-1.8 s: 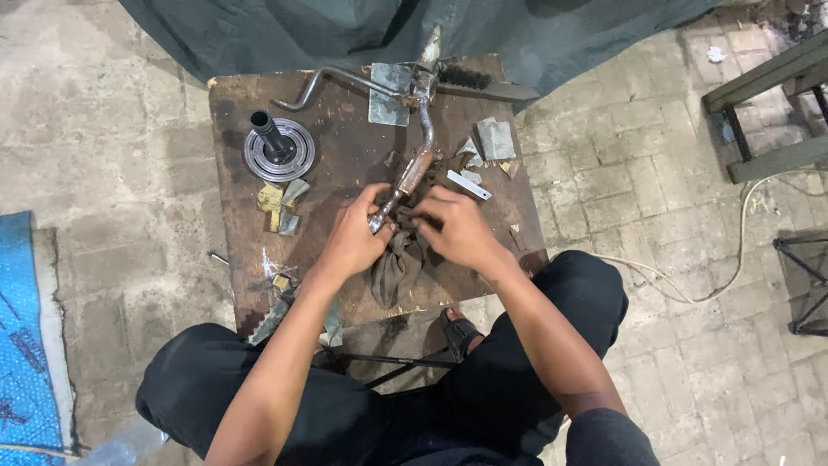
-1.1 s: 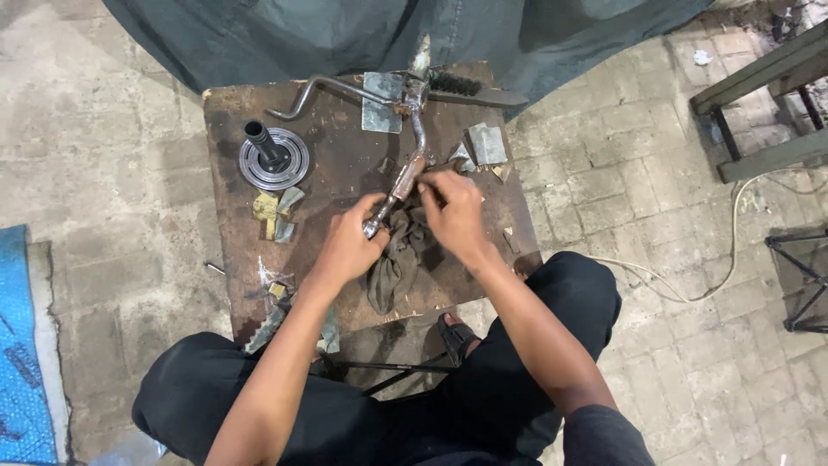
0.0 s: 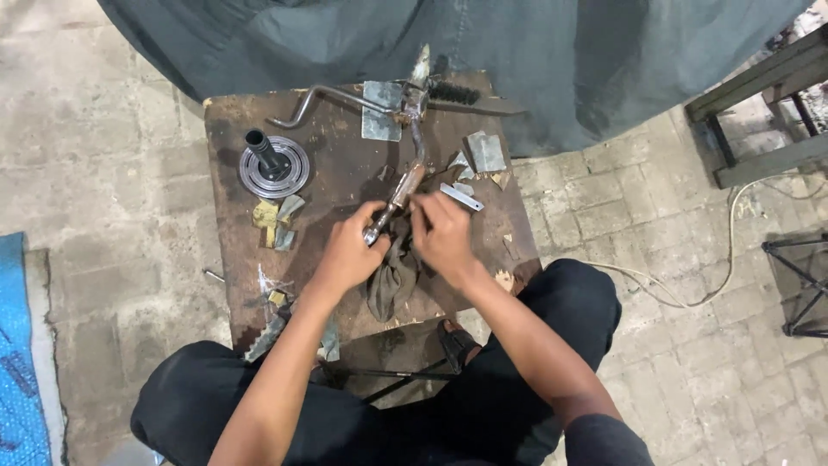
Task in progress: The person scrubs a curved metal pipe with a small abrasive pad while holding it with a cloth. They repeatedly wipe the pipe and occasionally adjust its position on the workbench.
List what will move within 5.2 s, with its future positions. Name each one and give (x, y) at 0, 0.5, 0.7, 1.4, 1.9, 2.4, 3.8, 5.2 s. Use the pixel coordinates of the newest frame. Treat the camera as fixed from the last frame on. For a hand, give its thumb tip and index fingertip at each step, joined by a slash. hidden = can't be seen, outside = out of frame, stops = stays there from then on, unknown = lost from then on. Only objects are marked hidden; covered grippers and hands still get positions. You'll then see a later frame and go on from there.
small abrasive pad: (414, 201) (418, 194) (424, 183) (411, 202) (417, 197) (421, 191) (412, 208) (418, 196)
right hand: (415, 204)/(410, 204) (416, 197)/(412, 199) (427, 185)/(419, 188) (413, 203)/(406, 208) (415, 200)/(410, 202) (422, 192)/(417, 192) (417, 208)/(409, 207) (420, 202)/(417, 201)

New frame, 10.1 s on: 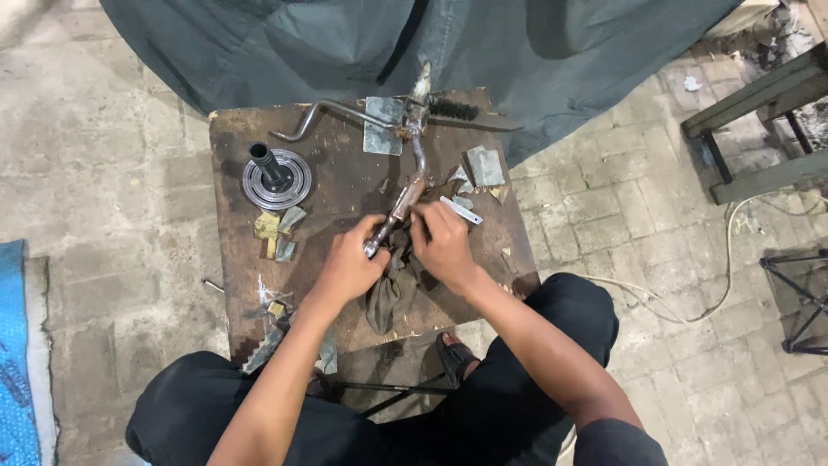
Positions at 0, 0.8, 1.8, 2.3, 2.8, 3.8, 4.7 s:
small abrasive pad: (414, 211) (423, 194) (415, 210) (422, 197) (420, 203) (448, 182) (464, 167)
left hand: (384, 253)/(386, 223) (384, 256)/(387, 226) (384, 253)/(387, 223) (384, 256)/(387, 225) (385, 256)/(387, 225) (384, 254)/(368, 224) (378, 252)/(365, 264)
right hand: (416, 213)/(413, 214) (424, 199)/(420, 199) (413, 213)/(411, 215) (422, 200)/(418, 202) (421, 205)/(418, 206) (450, 182)/(445, 182) (464, 176)/(463, 168)

